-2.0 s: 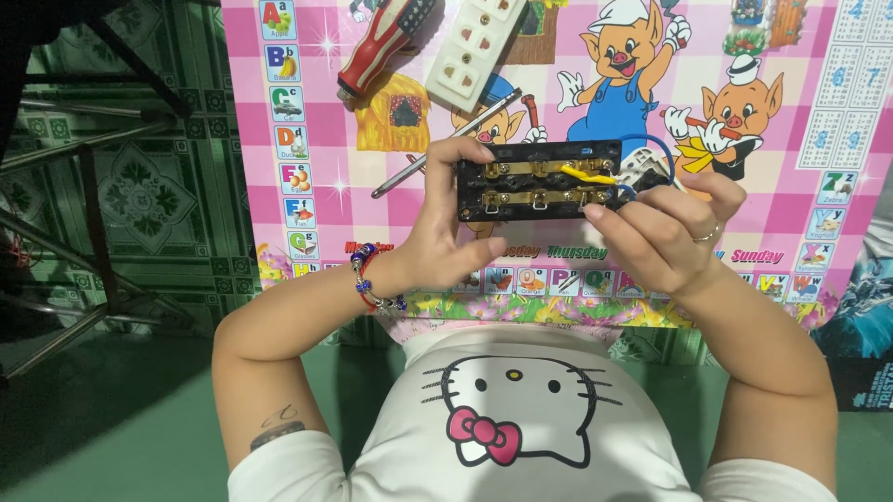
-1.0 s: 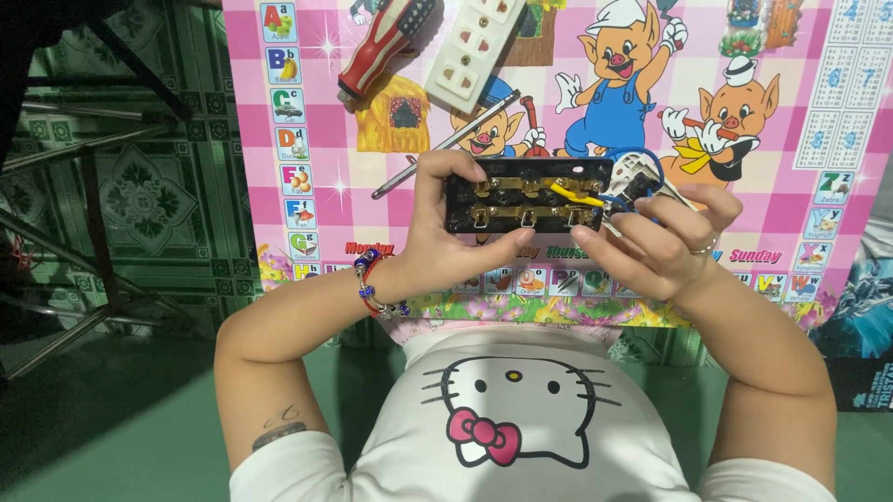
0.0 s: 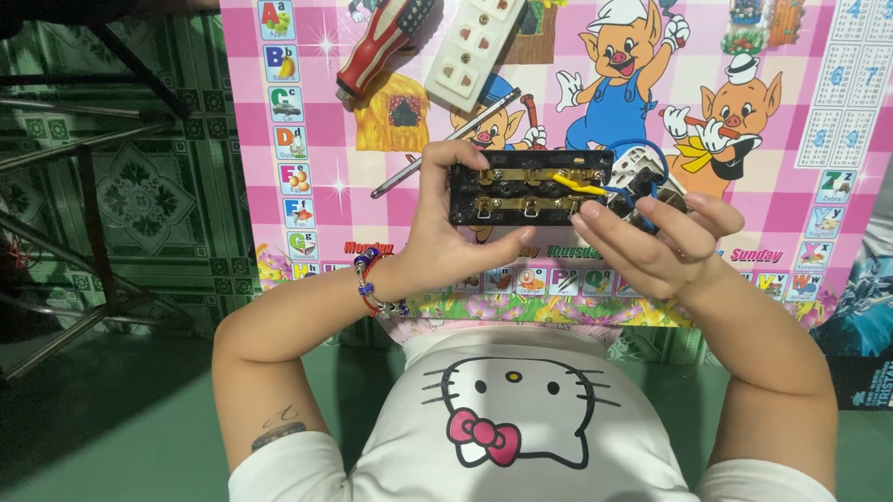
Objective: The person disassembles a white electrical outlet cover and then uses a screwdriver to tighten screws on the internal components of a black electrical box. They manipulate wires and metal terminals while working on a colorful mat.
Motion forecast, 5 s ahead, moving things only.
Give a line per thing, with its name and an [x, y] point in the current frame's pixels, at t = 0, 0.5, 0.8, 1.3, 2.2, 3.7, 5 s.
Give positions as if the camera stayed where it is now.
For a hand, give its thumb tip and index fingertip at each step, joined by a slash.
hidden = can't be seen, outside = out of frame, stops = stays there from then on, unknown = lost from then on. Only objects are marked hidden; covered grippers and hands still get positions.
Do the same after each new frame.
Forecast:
black socket box with brass terminals: [530, 188] [530, 187] [529, 189] [530, 190] [525, 192] [534, 193] [511, 227]
white outlet with blue wires: [646, 184] [647, 184] [646, 186] [647, 186] [643, 190] [653, 196] [657, 225]
left hand: [518, 230]/[476, 160] [518, 230]/[476, 160] [523, 228]/[476, 161] [522, 228]/[477, 161] [519, 230]/[474, 167] [527, 231]/[505, 154] [546, 225]/[547, 231]
right hand: [587, 209]/[571, 213] [586, 207]/[572, 213] [584, 213]/[570, 212] [593, 210]/[574, 217] [581, 213]/[566, 218] [591, 227]/[587, 245] [573, 289]/[570, 285]

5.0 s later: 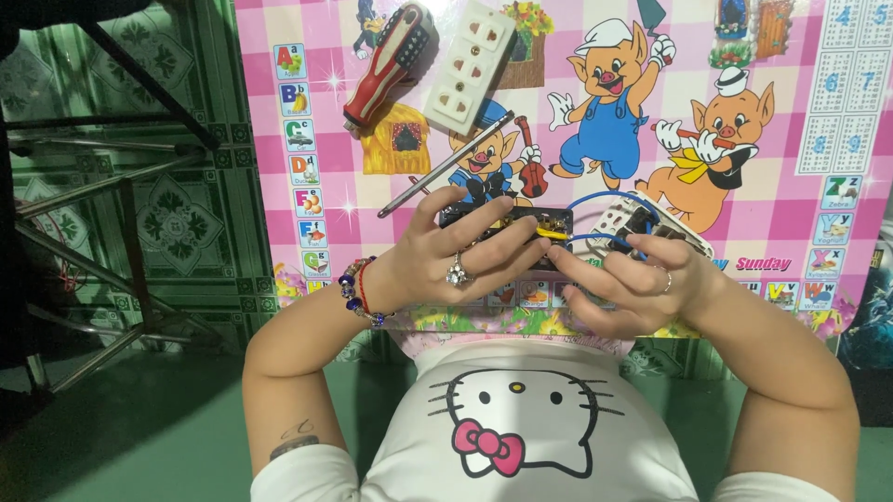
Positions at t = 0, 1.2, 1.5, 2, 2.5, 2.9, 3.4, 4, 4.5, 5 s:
black socket box with brass terminals: [508, 237] [510, 234] [510, 230] [508, 233] [509, 231] [506, 229] [507, 228] [507, 207] [509, 209] [512, 213]
white outlet with blue wires: [649, 230] [637, 226] [638, 223] [639, 219] [640, 218] [638, 214] hidden hidden hidden hidden
left hand: [540, 234]/[540, 239] [537, 251]/[555, 226] [542, 242]/[552, 223] [541, 234]/[540, 230] [539, 224]/[542, 225] [538, 245]/[544, 235] [528, 235]/[522, 235] [514, 187]/[491, 204] [532, 207]/[492, 205] [524, 209]/[495, 209]
right hand: [571, 294]/[567, 291] [566, 267]/[578, 272] [563, 250]/[577, 251] [570, 249]/[571, 255] [569, 248]/[567, 251] [556, 246]/[556, 240] [557, 234]/[552, 225] [551, 212]/[548, 200] [550, 217]/[546, 201] [549, 214]/[541, 211]

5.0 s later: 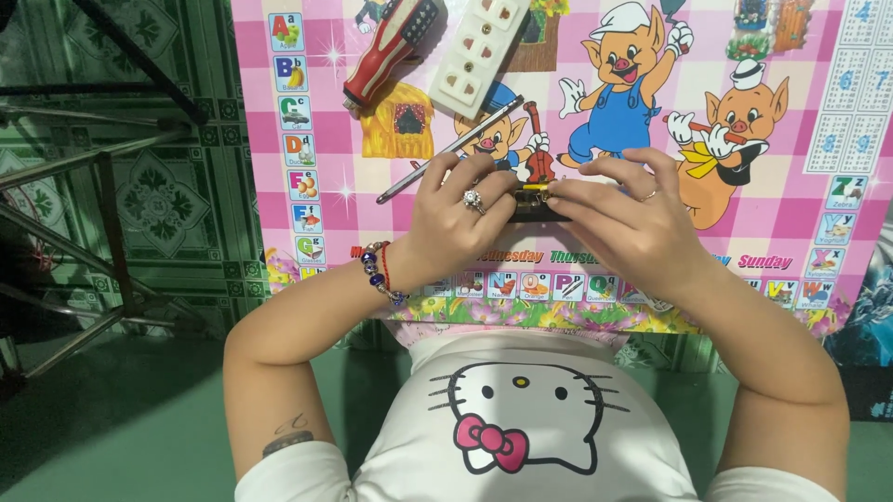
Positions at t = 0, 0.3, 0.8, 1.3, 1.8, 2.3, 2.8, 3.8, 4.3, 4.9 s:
black socket box with brass terminals: [522, 205] [522, 206] [522, 206] [524, 208] [524, 210] [525, 208] [526, 208] [532, 208] [534, 201] [541, 212]
left hand: [537, 202]/[505, 200] [533, 190]/[503, 203] [528, 193]/[502, 205] [534, 196]/[504, 205] [544, 202]/[510, 202] [536, 193]/[510, 201] [541, 199]/[509, 206] [546, 207]/[516, 205] [538, 196]/[520, 204] [526, 232]/[545, 173]
right hand: [559, 208]/[551, 204] [557, 207]/[550, 204] [558, 207]/[557, 203] [558, 209]/[558, 208] [554, 215]/[552, 210] [559, 214]/[552, 210] [559, 212]/[553, 209] [549, 226]/[549, 206] [553, 217]/[545, 205] [559, 231]/[560, 200]

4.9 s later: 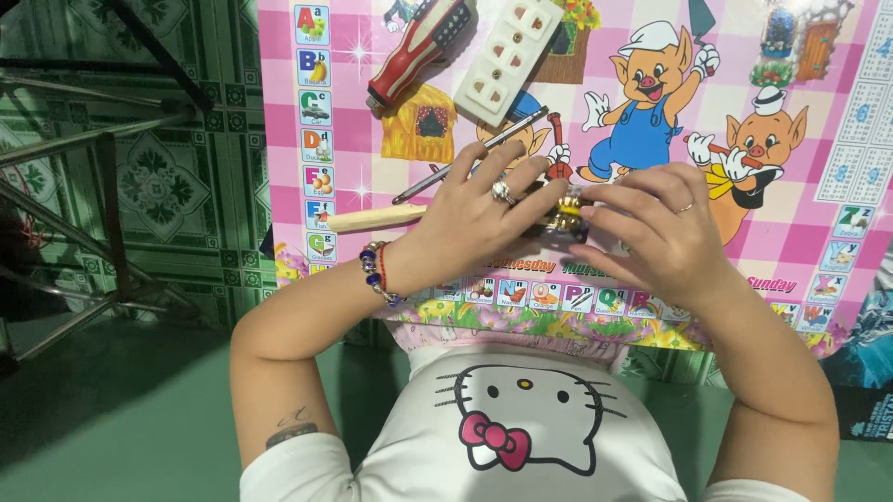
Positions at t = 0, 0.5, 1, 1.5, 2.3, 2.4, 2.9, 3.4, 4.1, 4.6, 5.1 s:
black socket box with brass terminals: [553, 218] [529, 218] [529, 218] [529, 218] [529, 218] [529, 218] [529, 218] [529, 218] [542, 217] [471, 232] [431, 254]
white outlet with blue wires: hidden [636, 243] [631, 247] hidden hidden hidden hidden hidden [667, 259] [655, 199] [602, 217]
metal screwdriver shaft: [472, 153] [472, 153] [472, 153] [472, 153] [472, 153] [472, 153] [472, 153] [472, 153] [472, 153] [472, 153] [494, 137]
pale yellow stick: [377, 218] [384, 218] [420, 272] outside [323, 176] [335, 174] [337, 160] [375, 153] hidden hidden hidden
left hand: [536, 236]/[565, 178] [386, 246]/[372, 197] [406, 281]/[400, 271] outside [344, 224]/[322, 192] [360, 225]/[322, 183] [372, 216]/[371, 192] [423, 280]/[413, 240] [503, 245]/[508, 175] [449, 269]/[457, 196] [435, 157]/[425, 154]
right hand: [571, 237]/[577, 207] [595, 227]/[598, 209] [591, 228]/[593, 216] [588, 232]/[589, 221] [583, 230]/[583, 220] [585, 228]/[585, 218] [587, 230]/[587, 221] [593, 232]/[594, 223] [648, 278]/[634, 190] [645, 243]/[659, 151] [600, 248]/[612, 165]

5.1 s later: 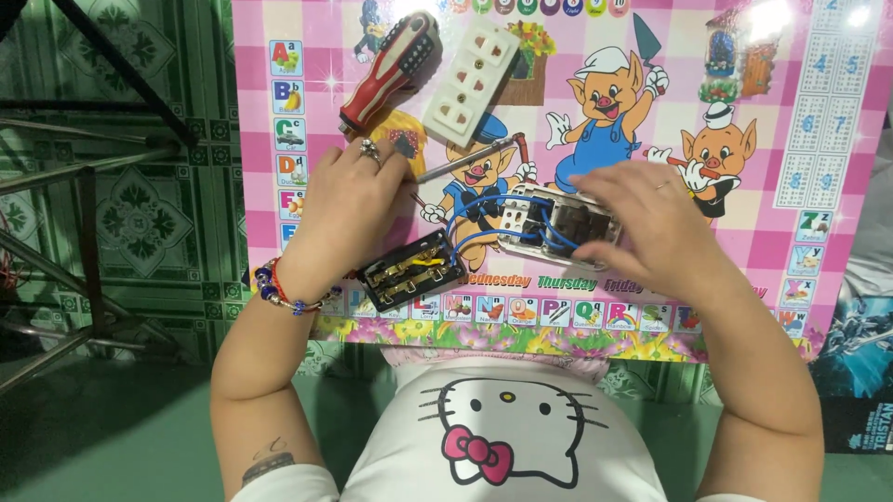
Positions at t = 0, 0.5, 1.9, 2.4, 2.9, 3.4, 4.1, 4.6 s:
black socket box with brass terminals: [413, 272] [413, 272] hidden [419, 236] [386, 178] stops
metal screwdriver shaft: [465, 160] [466, 177] [577, 259] [760, 254] [706, 218] [633, 245] [673, 245] [664, 238]
left hand: [410, 180]/[401, 178] [403, 168]/[402, 161] [476, 258]/[491, 257] [420, 253]/[425, 180] [401, 93]/[376, 18] [375, 90]/[376, 41] [553, 272]/[543, 259] [546, 253]/[538, 240]
right hand: [567, 257]/[572, 180] [618, 204]/[618, 161] [567, 258]/[562, 232] [694, 216]/[662, 212] [674, 173]/[638, 151] [556, 294]/[609, 244] [613, 258]/[649, 205] [604, 253]/[633, 205]

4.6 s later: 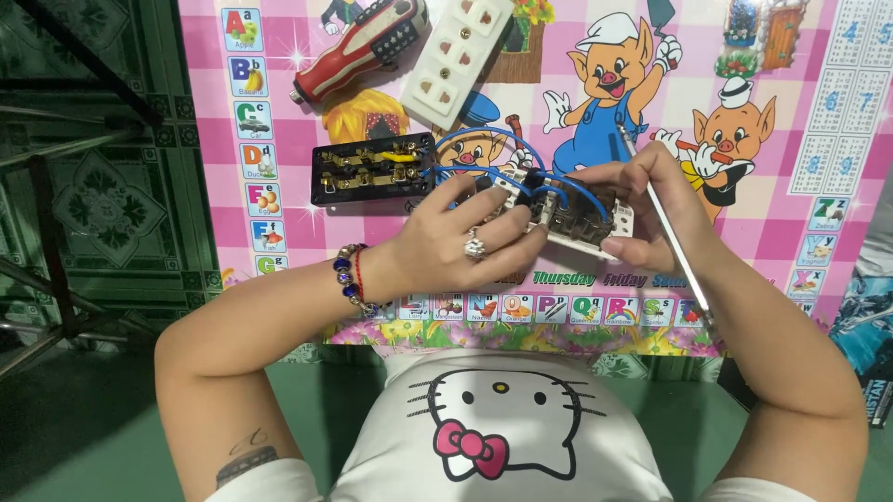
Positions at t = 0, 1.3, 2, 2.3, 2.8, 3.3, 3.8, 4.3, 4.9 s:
black socket box with brass terminals: [374, 169] [481, 298] [598, 307] [576, 304] [452, 230] [412, 209] [374, 188] stops
white outlet with blue wires: [567, 216] [640, 248] [724, 267] [697, 261] [602, 196] [548, 183] [547, 182] [547, 182] [554, 174]
metal screwdriver shaft: [666, 226] [733, 196] [744, 180] [739, 183] [714, 204] [638, 199] [691, 204] [747, 202] [735, 181]
left hand: [546, 245]/[538, 231] [380, 63]/[369, 55] [392, 65]/[378, 57] [389, 63]/[373, 61] [470, 162]/[446, 100] [433, 212]/[470, 106] [368, 80]/outside [391, 68]/[336, 15] [533, 198]/[532, 177]
right hand: [605, 244]/[636, 193] [721, 239]/[684, 176] [793, 204]/[719, 200] [765, 214]/[702, 188] [655, 235]/[692, 179] [589, 231]/[635, 221] [691, 209]/[675, 137] [773, 160]/[689, 171] [752, 130]/[683, 170]

